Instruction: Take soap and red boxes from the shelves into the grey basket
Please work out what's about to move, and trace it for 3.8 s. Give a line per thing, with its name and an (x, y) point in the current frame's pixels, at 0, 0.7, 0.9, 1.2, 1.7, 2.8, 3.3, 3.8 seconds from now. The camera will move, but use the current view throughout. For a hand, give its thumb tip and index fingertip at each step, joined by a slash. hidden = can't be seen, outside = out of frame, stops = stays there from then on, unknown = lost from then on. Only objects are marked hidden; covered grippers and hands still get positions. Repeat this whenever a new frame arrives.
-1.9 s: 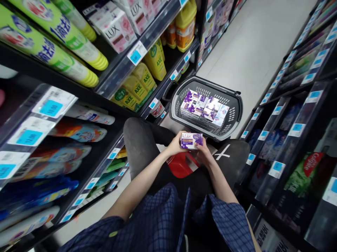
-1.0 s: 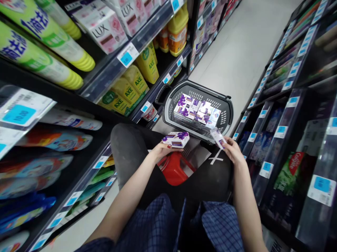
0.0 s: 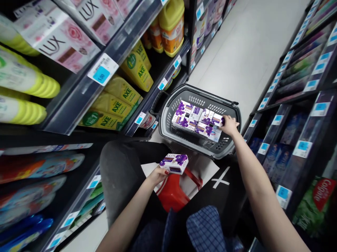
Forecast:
purple and white LUX soap box: (174, 163) (177, 165) (179, 165) (179, 175) (172, 183) (178, 185) (220, 147) (217, 135)
left hand: (168, 173)/(175, 161) (170, 176)/(175, 161) (174, 179)/(176, 157) (176, 190)/(179, 158) (168, 185)/(173, 163) (172, 190)/(181, 178) (180, 161)/(181, 158) (198, 123)/(198, 118)
right hand: (219, 128)/(222, 117) (219, 125)/(227, 112) (214, 138)/(218, 128) (191, 173)/(189, 165) (182, 191)/(180, 186) (178, 196)/(184, 173) (215, 155)/(226, 138) (215, 142)/(220, 127)

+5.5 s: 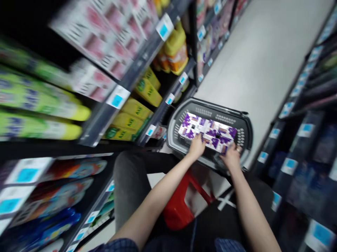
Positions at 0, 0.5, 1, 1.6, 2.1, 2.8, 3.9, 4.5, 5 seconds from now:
pink LUX soap box: (95, 84) (92, 79) (56, 71) (173, 221) (174, 193) (172, 195) hidden (199, 120) (201, 121)
pink LUX soap box: (82, 71) hidden hidden (170, 219) (173, 206) (171, 209) (188, 178) stops
left hand: (204, 141)/(202, 134) (97, 80)/(69, 55) (78, 94)/(43, 70) (165, 234)/(177, 208) (169, 197)/(171, 183) (166, 213)/(167, 190) unknown

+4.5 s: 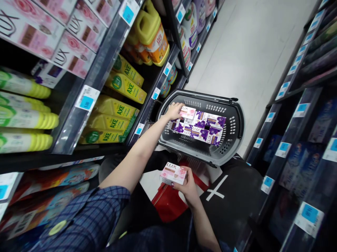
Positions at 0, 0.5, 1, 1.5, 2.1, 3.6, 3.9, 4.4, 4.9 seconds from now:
pink LUX soap box: (187, 113) (189, 113) (189, 113) (188, 113) (184, 118) (177, 127) stops
left hand: (181, 119)/(184, 107) (183, 120)/(186, 108) (183, 120)/(186, 109) (179, 119)/(180, 102) (174, 144)/(175, 136) (169, 130)/(175, 121) (170, 130)/(176, 120) stops

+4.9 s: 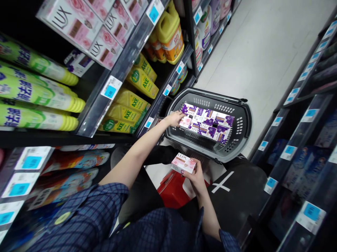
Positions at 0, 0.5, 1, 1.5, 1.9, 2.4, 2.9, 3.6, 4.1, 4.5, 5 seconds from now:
pink LUX soap box: (184, 165) (179, 168) (146, 183) (117, 249) (159, 203) (175, 174) (181, 122) (187, 109) stops
left hand: (179, 126)/(186, 116) (173, 177)/(179, 157) (134, 181)/(165, 178) (100, 230)/(150, 208) (139, 209)/(164, 181) (175, 177)/(172, 158) (184, 121)/(176, 114) (192, 110)/(185, 104) (193, 109)/(184, 103) (193, 109)/(184, 102) (192, 115)/(180, 105)
right hand: (182, 173)/(191, 161) (179, 179)/(185, 161) (197, 170)/(190, 164) (196, 173)/(190, 167) (187, 187)/(178, 177) (177, 180)/(183, 171) (182, 168)/(185, 161) (183, 165)/(183, 162) stops

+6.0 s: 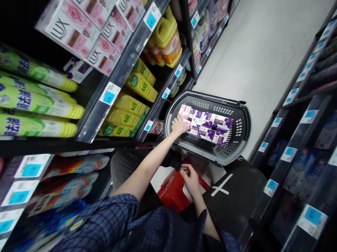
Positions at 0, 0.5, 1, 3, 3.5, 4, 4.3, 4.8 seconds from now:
purple and white LUX soap box: (78, 69) (78, 69) (78, 69) (10, 47) (61, 228) hidden outside outside
left hand: (190, 128)/(177, 114) (190, 128)/(177, 114) (190, 126)/(176, 120) (29, 53)/outside outside/(84, 219) unknown

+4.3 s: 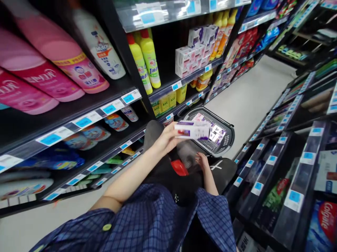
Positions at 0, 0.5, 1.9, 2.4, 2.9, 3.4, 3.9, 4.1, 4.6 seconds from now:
purple and white LUX soap box: (192, 130) (192, 123) (203, 123) (203, 124) (203, 123) (203, 123) (203, 120) stops
left hand: (184, 129)/(184, 124) (181, 120)/(195, 126) (185, 146)/(183, 143) (185, 147)/(183, 144) stops
right hand: (198, 153)/(198, 154) (197, 152)/(197, 153) (201, 132)/(205, 121) (200, 132)/(204, 123) (200, 132)/(204, 123) (200, 132)/(204, 123) (196, 128)/(201, 120) (194, 126)/(200, 123) (195, 125)/(200, 121)

